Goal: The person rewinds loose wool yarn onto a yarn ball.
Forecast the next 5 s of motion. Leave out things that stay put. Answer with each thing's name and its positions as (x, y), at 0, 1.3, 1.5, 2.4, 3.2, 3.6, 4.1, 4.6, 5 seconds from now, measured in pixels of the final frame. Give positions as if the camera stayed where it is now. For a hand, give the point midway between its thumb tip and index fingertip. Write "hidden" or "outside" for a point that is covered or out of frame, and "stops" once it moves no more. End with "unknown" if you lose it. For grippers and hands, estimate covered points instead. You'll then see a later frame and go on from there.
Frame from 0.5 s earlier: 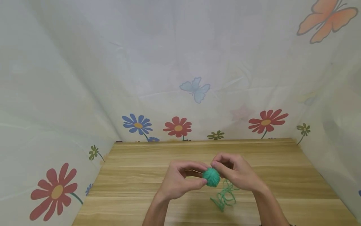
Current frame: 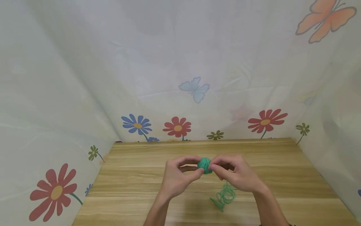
green yarn ball: (205, 165) (211, 176) (211, 176) (202, 161) (206, 167) (207, 171) (211, 181) (207, 172) (203, 164)
left hand: (205, 164) (207, 171) (208, 172) (201, 159) (202, 164) (204, 168) (208, 175) (206, 167) (202, 161)
right hand: (214, 167) (214, 166) (215, 163) (211, 174) (213, 173) (212, 168) (214, 164) (214, 164) (213, 169)

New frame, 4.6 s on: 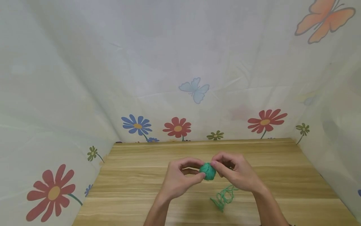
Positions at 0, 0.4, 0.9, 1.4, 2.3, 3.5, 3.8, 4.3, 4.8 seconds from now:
green yarn ball: (208, 171) (204, 163) (203, 161) (209, 171) (210, 174) (205, 163) (209, 172) (211, 176) (205, 166)
left hand: (206, 167) (203, 161) (201, 158) (204, 166) (208, 169) (202, 160) (205, 167) (208, 171) (204, 163)
right hand: (214, 164) (213, 169) (211, 175) (213, 170) (217, 163) (210, 178) (213, 172) (217, 162) (217, 163)

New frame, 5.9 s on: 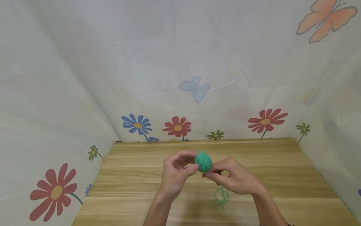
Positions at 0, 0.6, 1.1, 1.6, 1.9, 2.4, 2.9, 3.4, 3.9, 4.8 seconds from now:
green yarn ball: (203, 162) (210, 175) (208, 170) (203, 162) (202, 159) (206, 165) (211, 173) (207, 169) (201, 160) (209, 174)
left hand: (200, 160) (207, 169) (207, 166) (202, 159) (200, 157) (203, 162) (208, 168) (206, 165) (200, 157) (205, 169)
right hand: (209, 175) (214, 163) (218, 160) (212, 169) (208, 176) (210, 172) (214, 160) (214, 163) (208, 175) (210, 170)

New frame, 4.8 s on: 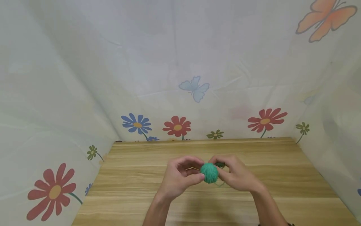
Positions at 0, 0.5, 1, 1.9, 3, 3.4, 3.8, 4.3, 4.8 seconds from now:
green yarn ball: (209, 173) (211, 176) (203, 164) (201, 157) (212, 178) (208, 173) (203, 165) (198, 157) (205, 169)
left hand: (205, 168) (209, 172) (204, 161) (198, 156) (210, 175) (208, 171) (204, 163) (197, 156) (201, 166)
right hand: (210, 169) (216, 162) (215, 166) (209, 179) (214, 164) (213, 164) (211, 170) (208, 180) (207, 176)

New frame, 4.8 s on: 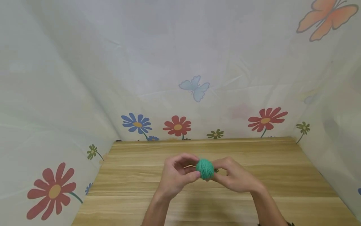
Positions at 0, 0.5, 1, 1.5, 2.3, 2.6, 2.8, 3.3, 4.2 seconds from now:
green yarn ball: (205, 169) (210, 178) (205, 168) (199, 159) (196, 158) (202, 171) (205, 179) (209, 181) (205, 173)
left hand: (202, 165) (209, 174) (205, 165) (199, 157) (194, 157) (200, 167) (202, 174) (205, 176) (205, 170)
right hand: (207, 175) (213, 165) (214, 166) (210, 175) (210, 178) (212, 174) (213, 168) (215, 159) (215, 155)

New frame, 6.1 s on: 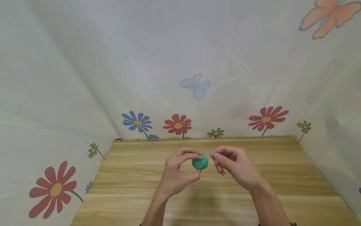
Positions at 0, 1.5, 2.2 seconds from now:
green yarn ball: (200, 162) (204, 161) (208, 178)
left hand: (203, 162) (203, 159) (206, 177)
right hand: (215, 157) (209, 158) (212, 177)

